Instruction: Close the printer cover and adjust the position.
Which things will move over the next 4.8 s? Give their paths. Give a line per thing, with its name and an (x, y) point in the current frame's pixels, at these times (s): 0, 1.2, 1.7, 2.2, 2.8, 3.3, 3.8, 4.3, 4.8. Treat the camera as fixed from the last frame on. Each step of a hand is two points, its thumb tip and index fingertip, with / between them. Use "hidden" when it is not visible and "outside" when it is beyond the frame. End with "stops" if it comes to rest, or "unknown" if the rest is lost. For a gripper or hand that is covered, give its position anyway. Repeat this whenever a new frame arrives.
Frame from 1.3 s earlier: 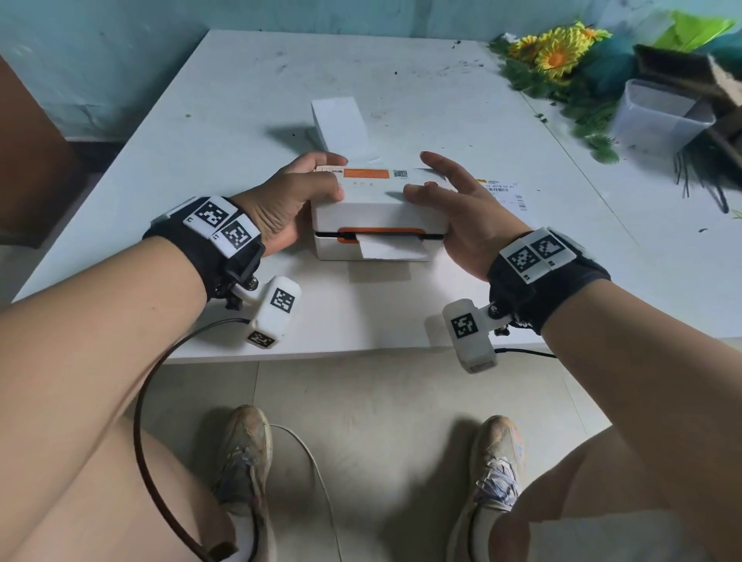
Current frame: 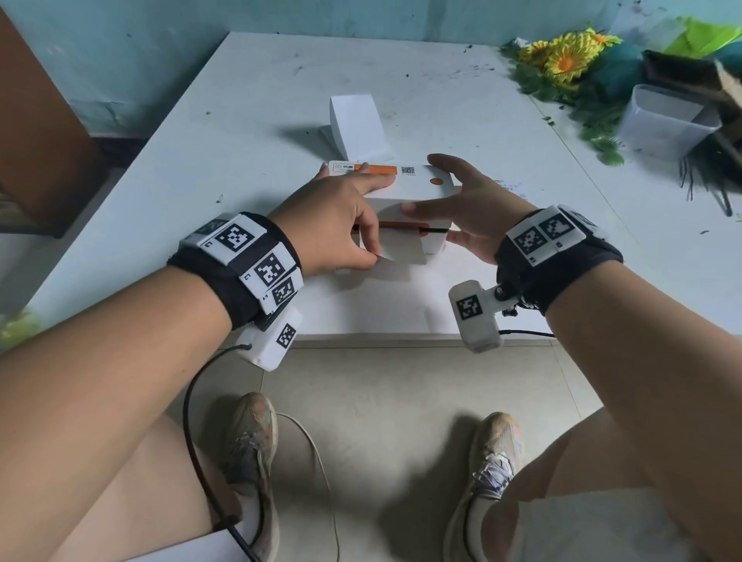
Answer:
white and orange label printer: (392, 209) (388, 185) (384, 182) (381, 194) (383, 191) (382, 193) (379, 197) (379, 192) (377, 188)
left hand: (370, 260)/(377, 259) (387, 194)/(379, 189) (351, 164)/(332, 141) (364, 175)/(356, 181) (359, 167)/(354, 169) (366, 178)/(350, 170) (365, 188)/(355, 182) (354, 156)/(355, 172) (340, 130)/(342, 145)
right hand: (401, 212)/(422, 162) (401, 148)/(420, 173) (408, 147)/(421, 181) (389, 161)/(409, 178) (390, 152)/(407, 179) (398, 162)/(416, 182) (402, 164)/(409, 188) (399, 149)/(410, 172) (405, 153)/(413, 169)

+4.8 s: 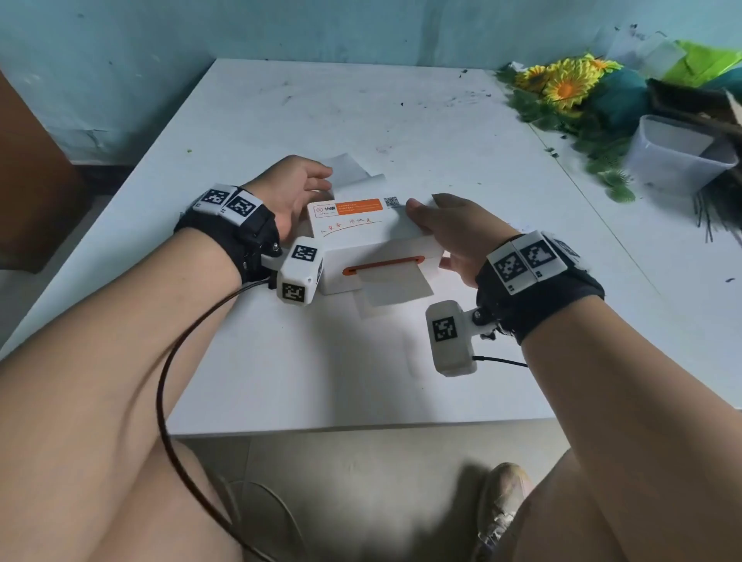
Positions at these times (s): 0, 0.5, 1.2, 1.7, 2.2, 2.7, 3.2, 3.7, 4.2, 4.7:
white and orange label printer: (374, 241) (386, 233) (381, 230) (350, 250) (360, 240) (359, 239) (360, 239) (360, 234) (366, 233) (368, 230)
folded white printing paper: (350, 176) (358, 166) stops
left hand: (332, 176)/(334, 191) (350, 178)/(344, 186) (336, 167)/(337, 188) (307, 262)/(302, 255) (311, 225)/(310, 242) (308, 214)/(311, 229) (314, 221)/(284, 198) (308, 226)/(329, 216) (347, 223)/(321, 236) (329, 193)/(306, 217)
right hand: (405, 204)/(413, 220) (417, 194)/(419, 189) (408, 191)/(411, 210) (399, 245)/(411, 218) (400, 212)/(416, 209) (421, 212)/(402, 241) (406, 217)/(392, 227) (420, 213)/(405, 199) (412, 221)/(393, 212) (416, 220)/(404, 203)

